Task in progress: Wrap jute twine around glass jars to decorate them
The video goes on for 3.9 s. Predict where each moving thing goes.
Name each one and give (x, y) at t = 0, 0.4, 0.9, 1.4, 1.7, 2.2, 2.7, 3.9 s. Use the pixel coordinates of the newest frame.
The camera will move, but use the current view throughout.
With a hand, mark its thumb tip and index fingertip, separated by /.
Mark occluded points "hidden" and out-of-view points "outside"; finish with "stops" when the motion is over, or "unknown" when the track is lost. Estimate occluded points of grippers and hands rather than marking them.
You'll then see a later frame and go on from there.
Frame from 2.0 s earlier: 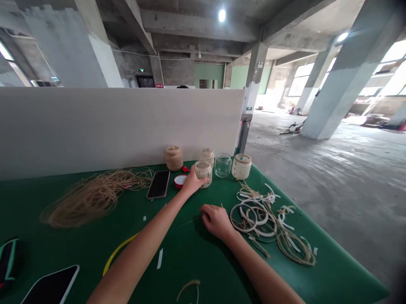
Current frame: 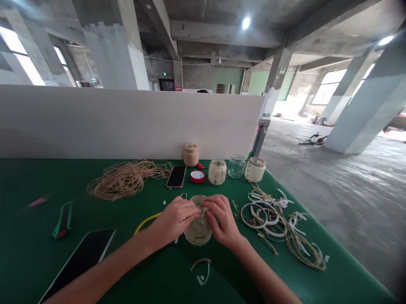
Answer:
left hand: (200, 215)/(202, 219) (183, 218)/(187, 217) (187, 229)/(187, 228) (192, 244)/(193, 250) (197, 268)/(193, 279) (189, 228)/(187, 239) (194, 255)/(198, 259) (180, 222)/(173, 240)
right hand: (209, 213)/(201, 208) (205, 226)/(201, 226) (206, 227)/(200, 225) (205, 228)/(199, 227) (205, 227)/(199, 227) (203, 227)/(200, 229) (214, 219)/(202, 209) (206, 222)/(198, 222)

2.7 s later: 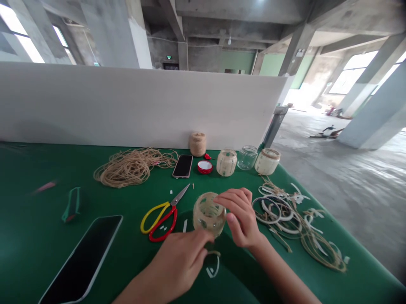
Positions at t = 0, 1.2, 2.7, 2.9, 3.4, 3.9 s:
tape-covered glass jar: (209, 215) (208, 216) (208, 217) (208, 217) (202, 213) (199, 210)
left hand: (205, 250)/(209, 254) (190, 215)/(182, 233) (188, 201)/(188, 202) (190, 197)/(192, 186) (193, 210)/(203, 185) (187, 209)/(191, 197)
right hand: (228, 215)/(215, 203) (218, 216)/(209, 216) (223, 215)/(213, 205) (230, 193)/(219, 184) (220, 200)/(215, 196) (217, 204)/(216, 207)

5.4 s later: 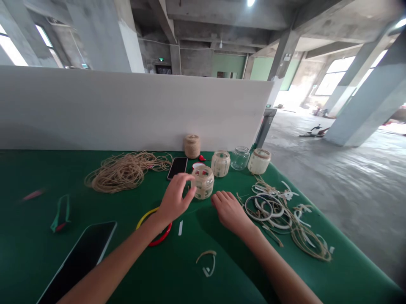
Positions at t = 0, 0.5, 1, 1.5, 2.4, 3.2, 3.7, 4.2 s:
loose bundle of jute twine: (123, 171) (123, 171) (123, 171) (123, 171) (120, 170) (122, 172) (129, 174) (134, 176)
thin clear strip of tape: hidden (210, 197) (73, 176) hidden hidden hidden hidden hidden
left hand: (196, 187)/(197, 180) (184, 208)/(184, 214) (77, 197)/(80, 202) unknown
right hand: (219, 205)/(215, 206) (235, 191)/(232, 190) (225, 200)/(220, 194) (224, 200)/(216, 194) (208, 192)/(204, 177) (157, 184)/(156, 173) (154, 178)/(155, 178) (164, 193)/(161, 191)

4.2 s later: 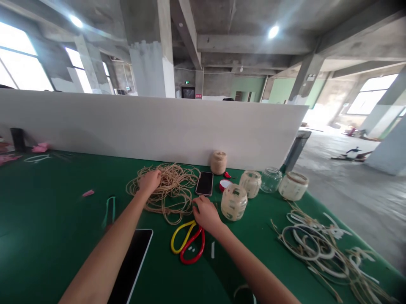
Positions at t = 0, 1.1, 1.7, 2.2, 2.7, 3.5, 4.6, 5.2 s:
loose bundle of jute twine: (167, 186) (167, 190) (172, 191) (173, 191) (175, 191) (174, 193) (165, 189) (155, 188)
left hand: (159, 175)/(161, 175) (107, 145)/(116, 145) (154, 186)/(152, 189) unknown
right hand: (195, 207)/(192, 205) (225, 176)/(228, 189) outside unknown

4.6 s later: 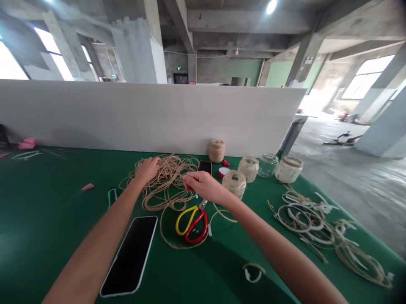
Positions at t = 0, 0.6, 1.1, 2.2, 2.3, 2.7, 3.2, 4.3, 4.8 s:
loose bundle of jute twine: (166, 178) (156, 177) (155, 180) (168, 181) (166, 180) (168, 181) (166, 179) (173, 185) (170, 183)
left hand: (158, 166)/(160, 164) (135, 119)/(134, 122) (151, 97)/(152, 100) (40, 115)/(63, 125) unknown
right hand: (186, 177)/(190, 192) (172, 160)/(175, 167) (179, 174)/(184, 174) (226, 170)/(229, 177) (226, 168)/(232, 175) (241, 145)/(239, 159) (350, 101)/(353, 124) (187, 172)/(182, 173) (244, 162)/(241, 167)

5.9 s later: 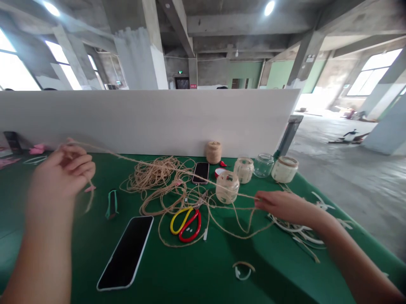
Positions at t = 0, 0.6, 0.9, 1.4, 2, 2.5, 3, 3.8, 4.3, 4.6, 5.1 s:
loose bundle of jute twine: (160, 180) (155, 178) (159, 173) (163, 177) (166, 176) stops
left hand: (72, 147)/(69, 144) (179, 177)/(176, 168) (176, 181)/(172, 175) (195, 186)/(195, 185) (221, 201)/(222, 186) (228, 181)/(228, 184) (228, 183)/(227, 184) (226, 181)/(226, 183) (229, 182)/(228, 186) (228, 183)/(228, 184) (225, 187)/(227, 187)
right hand: (257, 206)/(259, 208) (194, 217)/(183, 215) (205, 218)/(208, 233) (205, 208)/(200, 201) (229, 196)/(232, 197) (238, 181)/(235, 181) (233, 184)/(229, 182) (233, 182)/(228, 184) (234, 181)/(230, 181) (233, 182)/(231, 185) (237, 186)/(235, 190)

